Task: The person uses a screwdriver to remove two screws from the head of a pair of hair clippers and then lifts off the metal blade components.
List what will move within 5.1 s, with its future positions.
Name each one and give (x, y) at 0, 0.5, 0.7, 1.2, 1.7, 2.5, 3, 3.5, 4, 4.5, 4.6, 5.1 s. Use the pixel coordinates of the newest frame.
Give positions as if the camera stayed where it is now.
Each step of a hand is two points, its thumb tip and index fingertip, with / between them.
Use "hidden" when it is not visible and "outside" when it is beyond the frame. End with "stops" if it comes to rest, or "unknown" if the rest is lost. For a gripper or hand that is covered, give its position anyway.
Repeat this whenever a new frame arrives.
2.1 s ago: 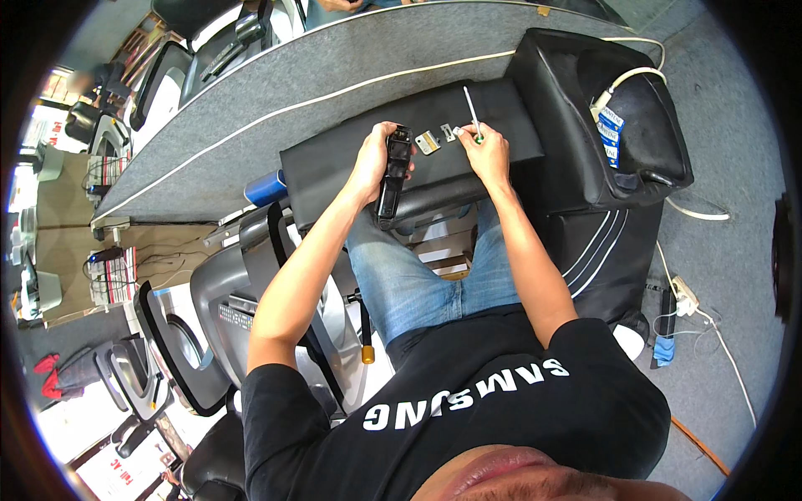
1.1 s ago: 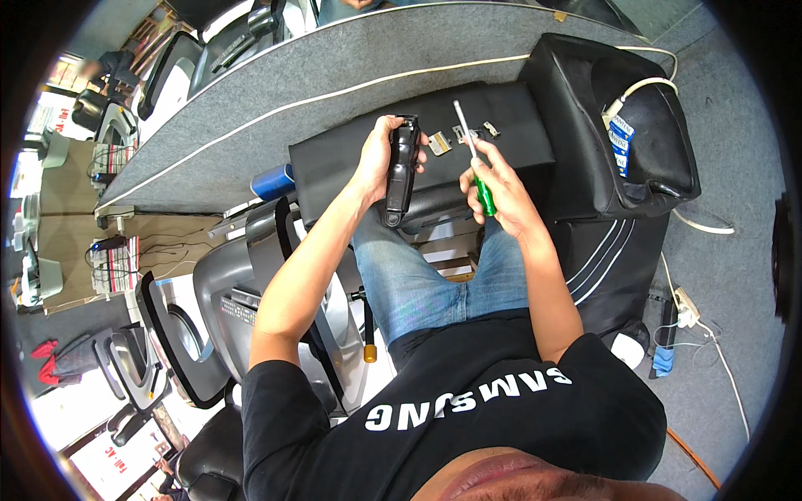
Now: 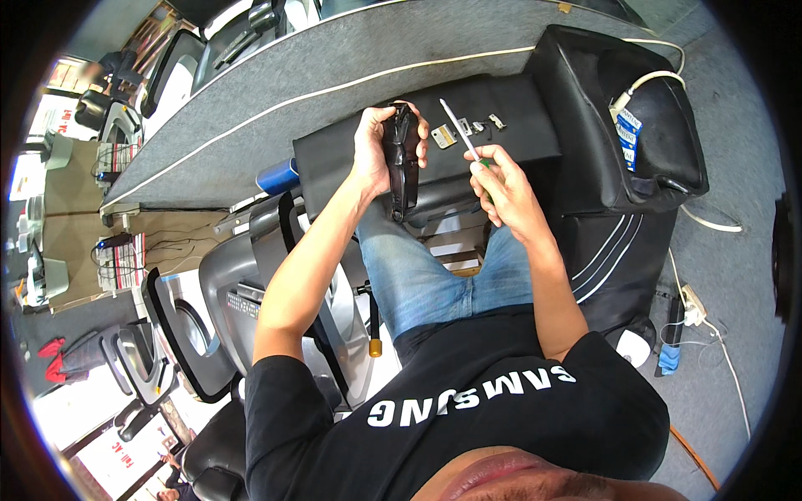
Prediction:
black hair clipper: (402, 160) (404, 160) (407, 149) (410, 148) (411, 149) (402, 152) (399, 156) (413, 144) (399, 139) (398, 139) (401, 135) (411, 114)
green-handled screwdriver: (475, 155) (471, 156) (471, 157) (473, 158) (472, 159) (472, 160) (445, 165) (436, 163) (463, 149) (459, 152) (460, 153) (468, 149)
left hand: (389, 107)/(415, 112) (389, 107)/(419, 113) (397, 114)/(411, 105) (403, 124)/(406, 104) (408, 127)/(408, 103) (394, 100)/(415, 116) (385, 112)/(410, 112) (391, 99)/(423, 107) (381, 91)/(407, 92) (385, 100)/(413, 98) (394, 104)/(412, 98) (429, 121)/(402, 93)

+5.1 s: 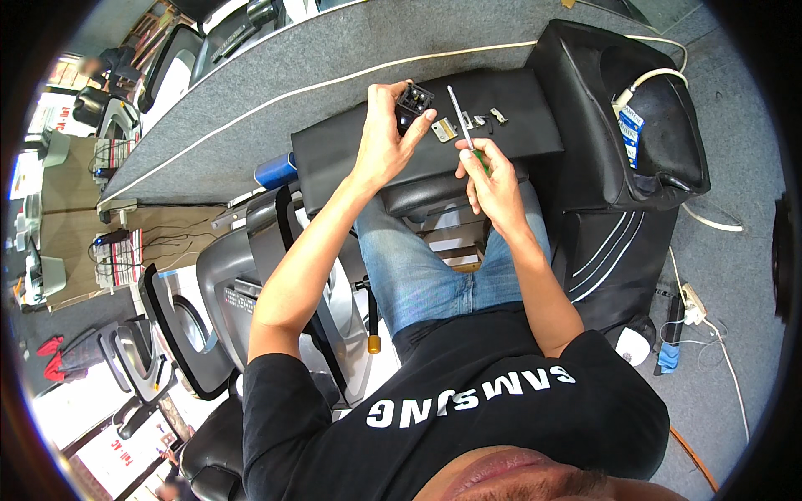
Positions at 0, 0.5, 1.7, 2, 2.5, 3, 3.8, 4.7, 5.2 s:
black hair clipper: (412, 106) (441, 137) (453, 150) (454, 153) (454, 152) (453, 151) (453, 151) (409, 151) (408, 151)
green-handled screwdriver: (470, 143) (487, 132) (491, 138) (491, 139) (491, 139) (491, 139) (490, 139) (520, 145) (510, 148)
left hand: (430, 113)/(403, 85) (459, 152)/(440, 107) (463, 165)/(454, 124) (462, 167)/(456, 128) (463, 168)/(455, 127) (465, 170)/(451, 126) (465, 169)/(453, 126) (406, 99)/(413, 118) (405, 101)/(423, 127)
right hand: (462, 153)/(458, 149) (461, 141)/(460, 127) (468, 146)/(468, 136) stops

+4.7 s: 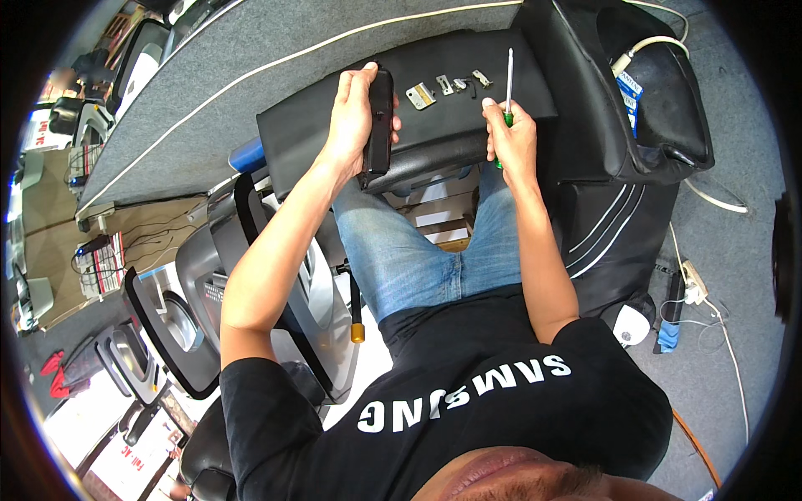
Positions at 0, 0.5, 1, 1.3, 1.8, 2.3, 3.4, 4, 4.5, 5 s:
black hair clipper: (378, 121) (379, 122) (371, 134) (388, 161) (411, 180) (445, 178) (422, 167) (428, 163) (408, 149) (382, 123)
green-handled screwdriver: (508, 110) (497, 113) (492, 123) (493, 110) (485, 122) (492, 186) (494, 177) (490, 179) (475, 190) (446, 147)
left hand: (372, 64)/(383, 84) (372, 67)/(395, 94) (355, 93)/(382, 95) (369, 116)/(394, 121) (380, 137)/(414, 140) (415, 145)/(438, 136) (437, 157)/(420, 131) (444, 161)/(421, 127) (430, 147)/(405, 116) (403, 129)/(386, 99)
right hand: (484, 101)/(489, 121) (476, 108)/(478, 112) (476, 117)/(475, 121) (478, 105)/(482, 112) (468, 120)/(470, 119) (463, 191)/(469, 171) (498, 167)/(479, 173) (488, 173)/(471, 178) (473, 189)/(457, 158) (445, 148)/(425, 125)

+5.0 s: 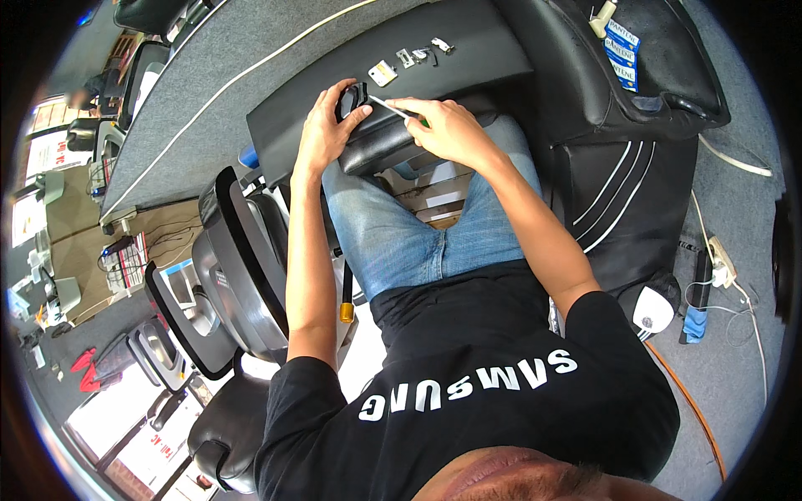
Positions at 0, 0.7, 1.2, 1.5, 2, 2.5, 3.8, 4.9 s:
black hair clipper: (351, 105) (354, 103) (353, 103) (354, 104) (353, 105) (347, 103) (357, 107) (332, 120)
left hand: (371, 108)/(353, 82) (373, 106)/(357, 82) (375, 108)/(357, 84) (377, 110)/(359, 83) (376, 109)/(356, 82) (369, 108)/(350, 83) (381, 113)/(357, 83) (350, 103)/(336, 84)
right hand: (413, 121)/(391, 101) (418, 125)/(409, 105) (418, 124)/(411, 108) (418, 123)/(411, 109) (421, 120)/(412, 107) (417, 119)/(409, 108) (412, 119)/(410, 110) (419, 132)/(415, 115)

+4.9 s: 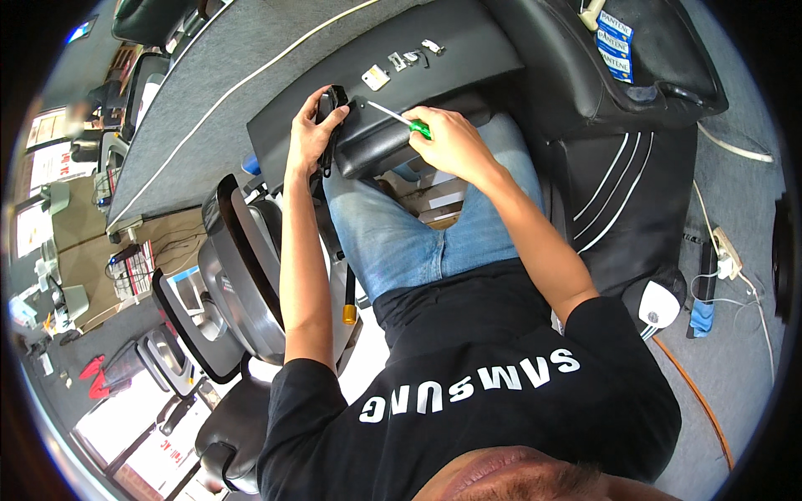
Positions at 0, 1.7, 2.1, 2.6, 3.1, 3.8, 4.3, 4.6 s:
black hair clipper: (330, 125) (317, 153) stops
green-handled screwdriver: (412, 125) (400, 63) (401, 65) (394, 81) (385, 64) stops
left hand: (346, 109)/(332, 90) (302, 106)/(325, 108) stops
right hand: (414, 134)/(409, 117) (392, 67)/(401, 67) (393, 68)/(400, 66) (386, 86)/(385, 76) (396, 72)/(383, 63) (397, 83)/(392, 68) (392, 84)/(390, 65) (391, 77)/(382, 59)

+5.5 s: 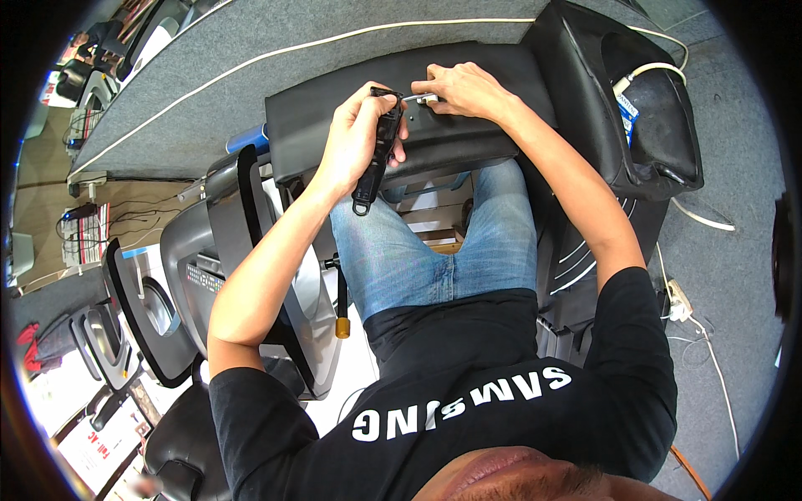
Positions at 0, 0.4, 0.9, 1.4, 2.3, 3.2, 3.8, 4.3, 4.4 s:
green-handled screwdriver: (445, 93) (445, 94) (445, 94) (445, 94) (445, 93) (435, 86) (427, 74) (430, 76) (449, 64)
metal clipper blade plate: (426, 99) (426, 99) (426, 99) (427, 98) (426, 99) (420, 89) (416, 78) stops
right hand: (436, 103)/(417, 88) (435, 103)/(415, 89) (435, 103)/(414, 90) (437, 104)/(415, 90) (436, 103)/(417, 86) (430, 93)/(422, 77) (425, 81)/(416, 65) (425, 83)/(420, 69) (438, 67)/(438, 55)

